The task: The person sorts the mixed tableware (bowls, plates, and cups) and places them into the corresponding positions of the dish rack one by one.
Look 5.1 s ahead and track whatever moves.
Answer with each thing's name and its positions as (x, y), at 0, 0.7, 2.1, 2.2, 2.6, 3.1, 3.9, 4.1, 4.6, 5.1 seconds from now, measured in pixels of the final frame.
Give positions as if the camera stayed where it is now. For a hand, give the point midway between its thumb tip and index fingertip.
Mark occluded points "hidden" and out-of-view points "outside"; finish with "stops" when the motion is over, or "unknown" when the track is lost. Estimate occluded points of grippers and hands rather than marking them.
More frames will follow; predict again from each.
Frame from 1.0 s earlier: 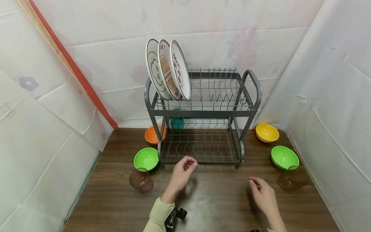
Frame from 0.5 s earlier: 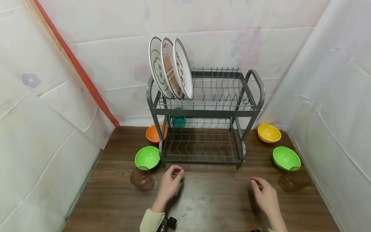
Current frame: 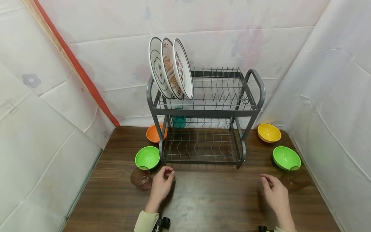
amber translucent cup: (296, 179) (296, 179) (293, 178) (293, 178) (288, 178) (272, 179) (228, 178) (219, 178) (206, 179) (201, 180)
left hand: (168, 172) (176, 175) (186, 180) (182, 177) (172, 174) (171, 174) (184, 173) (190, 176) (196, 181) (196, 181)
right hand: (259, 177) (285, 176) (290, 180) (289, 180) (288, 179) (274, 178) (237, 179) (229, 178) (215, 179) (212, 180)

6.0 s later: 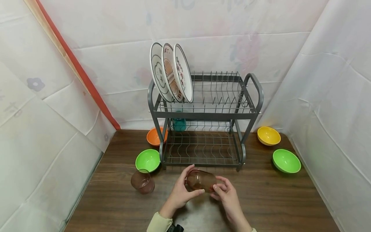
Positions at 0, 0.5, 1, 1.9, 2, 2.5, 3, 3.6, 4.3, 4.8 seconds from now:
amber translucent cup: (201, 181) (199, 179) (200, 179) (201, 176) (200, 174) (200, 161) (200, 147) (199, 138) (199, 130) (198, 127)
left hand: (194, 178) (194, 176) (197, 178) (198, 174) (198, 172) (198, 161) (198, 147) (197, 136) (196, 128) (194, 125)
right hand: (210, 183) (204, 186) (203, 187) (204, 189) (204, 190) (206, 191) (217, 187) (235, 181) (243, 182) (235, 184)

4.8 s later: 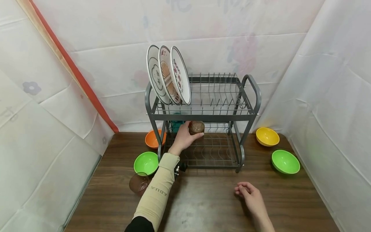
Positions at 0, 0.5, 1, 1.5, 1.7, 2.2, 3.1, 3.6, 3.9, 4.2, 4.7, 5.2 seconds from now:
left hand: (193, 127) (193, 127) (193, 123) (194, 122) (194, 121) (197, 121) (193, 119) (189, 122) (189, 130) (190, 139) (183, 160) (172, 178)
right hand: (235, 186) (222, 192) (210, 197) (211, 198) (211, 198) (211, 198) (216, 195) (228, 189) (235, 187) (236, 187) (233, 190) (221, 192)

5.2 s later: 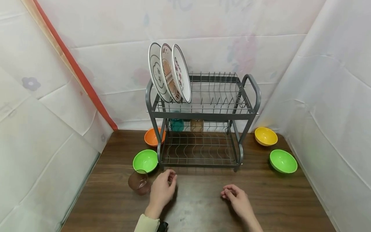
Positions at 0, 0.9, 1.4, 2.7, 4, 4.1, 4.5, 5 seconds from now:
pink translucent cup: (140, 182) (140, 182) (143, 182) (149, 182) (179, 183) (182, 183) (190, 183) (198, 181)
left hand: (171, 176) (137, 172) (141, 175) (146, 180) (175, 181) (177, 180) (183, 179) (188, 178)
right hand: (220, 190) (203, 195) (204, 194) (212, 191) (209, 190) (208, 190) (206, 191) (202, 194)

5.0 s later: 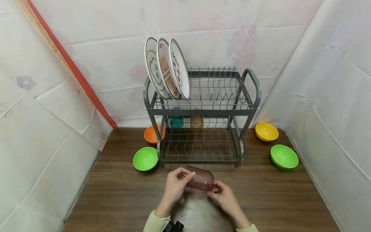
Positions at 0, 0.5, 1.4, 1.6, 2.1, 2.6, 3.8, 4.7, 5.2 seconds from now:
pink translucent cup: (199, 179) (204, 179) (209, 176) (210, 177) (211, 178) (212, 177) (217, 150) (217, 125) (217, 120)
left hand: (188, 175) (190, 176) (192, 182) (196, 186) (198, 192) (199, 190) (173, 179) (168, 180) (168, 180)
right hand: (203, 191) (201, 189) (208, 179) (209, 179) (209, 180) (210, 177) (215, 151) (213, 125) (216, 120)

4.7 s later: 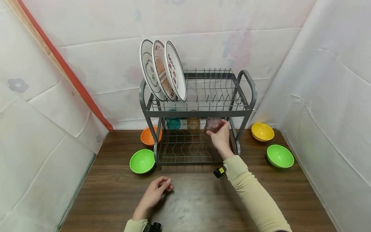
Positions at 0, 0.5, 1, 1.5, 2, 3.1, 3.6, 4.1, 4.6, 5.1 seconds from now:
left hand: (165, 182) (166, 182) (171, 181) (182, 184) (193, 188) (177, 182) (164, 179) (160, 177) (163, 178) (168, 178)
right hand: (209, 126) (213, 121) (212, 119) (211, 118) (212, 117) (213, 118) (215, 124) (208, 148) (214, 161) (226, 166)

